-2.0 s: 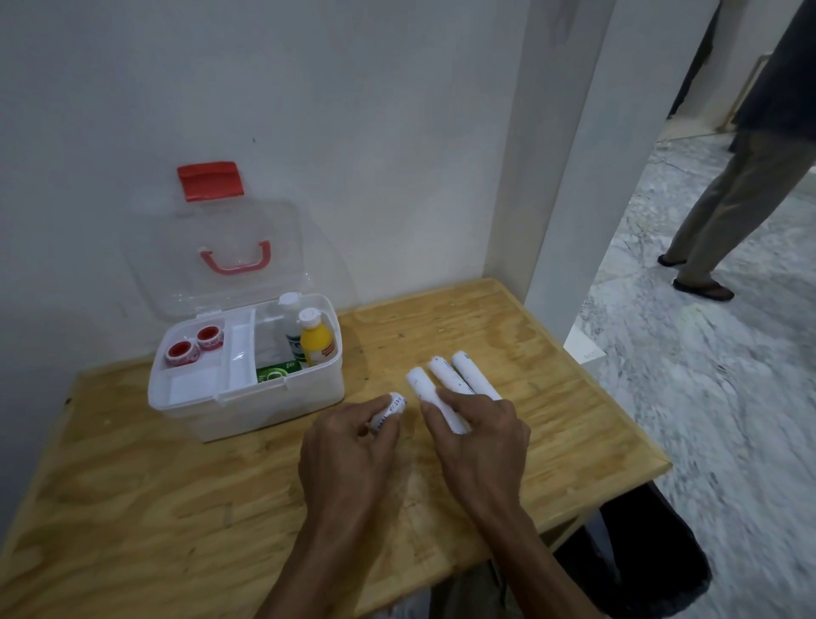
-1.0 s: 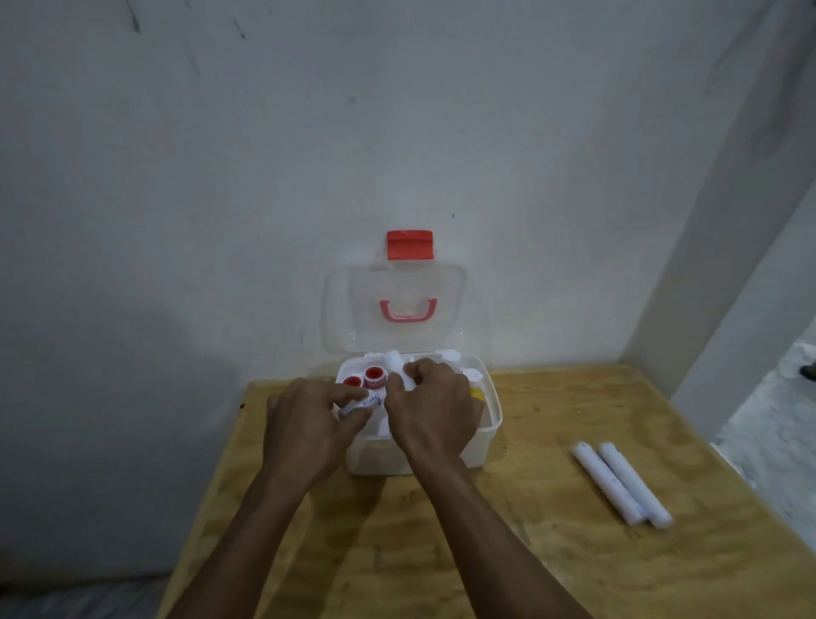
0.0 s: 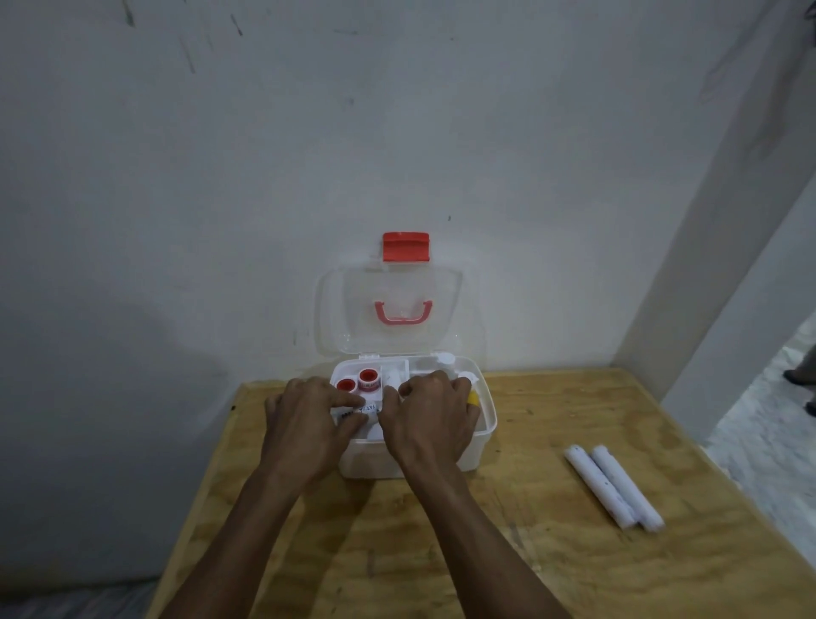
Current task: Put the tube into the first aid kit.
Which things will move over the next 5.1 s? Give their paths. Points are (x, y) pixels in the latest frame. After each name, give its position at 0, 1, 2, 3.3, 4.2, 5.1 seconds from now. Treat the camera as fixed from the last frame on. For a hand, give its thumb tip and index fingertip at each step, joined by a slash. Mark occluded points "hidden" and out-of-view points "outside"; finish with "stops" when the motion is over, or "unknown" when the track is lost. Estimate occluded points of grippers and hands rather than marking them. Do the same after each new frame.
white bandage roll: (600, 486) (600, 486) (608, 501) (462, 383) (463, 404) (458, 414)
white bandage roll: (627, 488) (627, 488) (651, 511) (529, 382) (490, 402) (482, 414)
left hand: (368, 407)/(358, 393) (599, 467)/(572, 436) (609, 465)/(598, 456) (461, 353)/(455, 334) (467, 392)/(464, 377) (465, 404)/(460, 386)
right hand: (392, 382)/(408, 384) (621, 442)/(622, 432) (620, 462)/(614, 455) (534, 357)/(536, 343) (489, 386)/(493, 373) (483, 407)/(484, 387)

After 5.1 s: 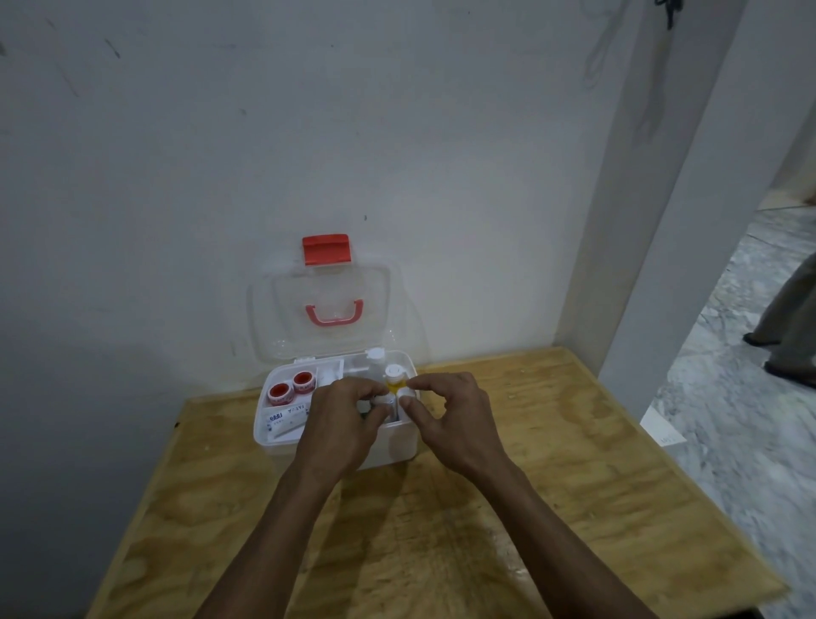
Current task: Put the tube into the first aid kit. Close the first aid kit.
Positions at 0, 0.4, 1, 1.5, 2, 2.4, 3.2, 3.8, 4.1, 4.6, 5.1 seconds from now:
first aid kit with clear lid and red latch: (337, 373) (337, 373) (341, 389) (338, 390) (340, 408) stops
left hand: (387, 396)/(384, 379) (358, 378)/(354, 363) (262, 277)/(249, 282) (247, 281)/(251, 300) (267, 366)/(238, 352) (284, 418)/(264, 390) (307, 400)/(268, 392) (339, 438)/(284, 387) (336, 438)/(300, 394) (330, 439)/(301, 399) (321, 435)/(281, 390)
right hand: (404, 397)/(408, 378) (417, 356)/(420, 344) (385, 264)/(404, 249) (399, 270)/(405, 264) (406, 338)/(410, 326) (405, 391)/(404, 374) (366, 388)/(387, 379) (344, 435)/(377, 372) (350, 429)/(363, 384) (354, 432)/(365, 389) (356, 431)/(382, 374)

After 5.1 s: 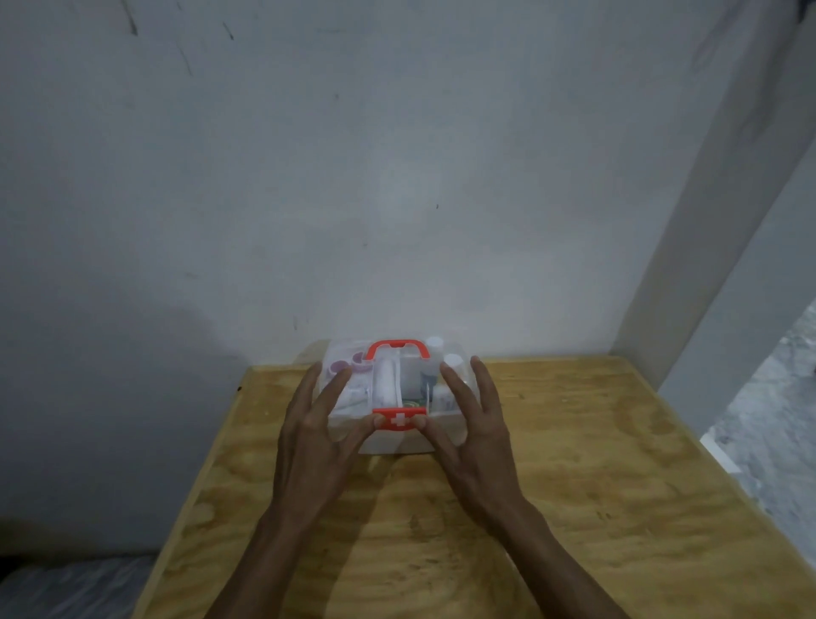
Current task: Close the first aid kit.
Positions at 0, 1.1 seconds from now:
first aid kit with clear lid and red latch: (398, 396) (385, 363)
left hand: (384, 414)/(347, 366) (372, 378)/(343, 335)
right hand: (417, 414)/(445, 362) (401, 371)/(432, 329)

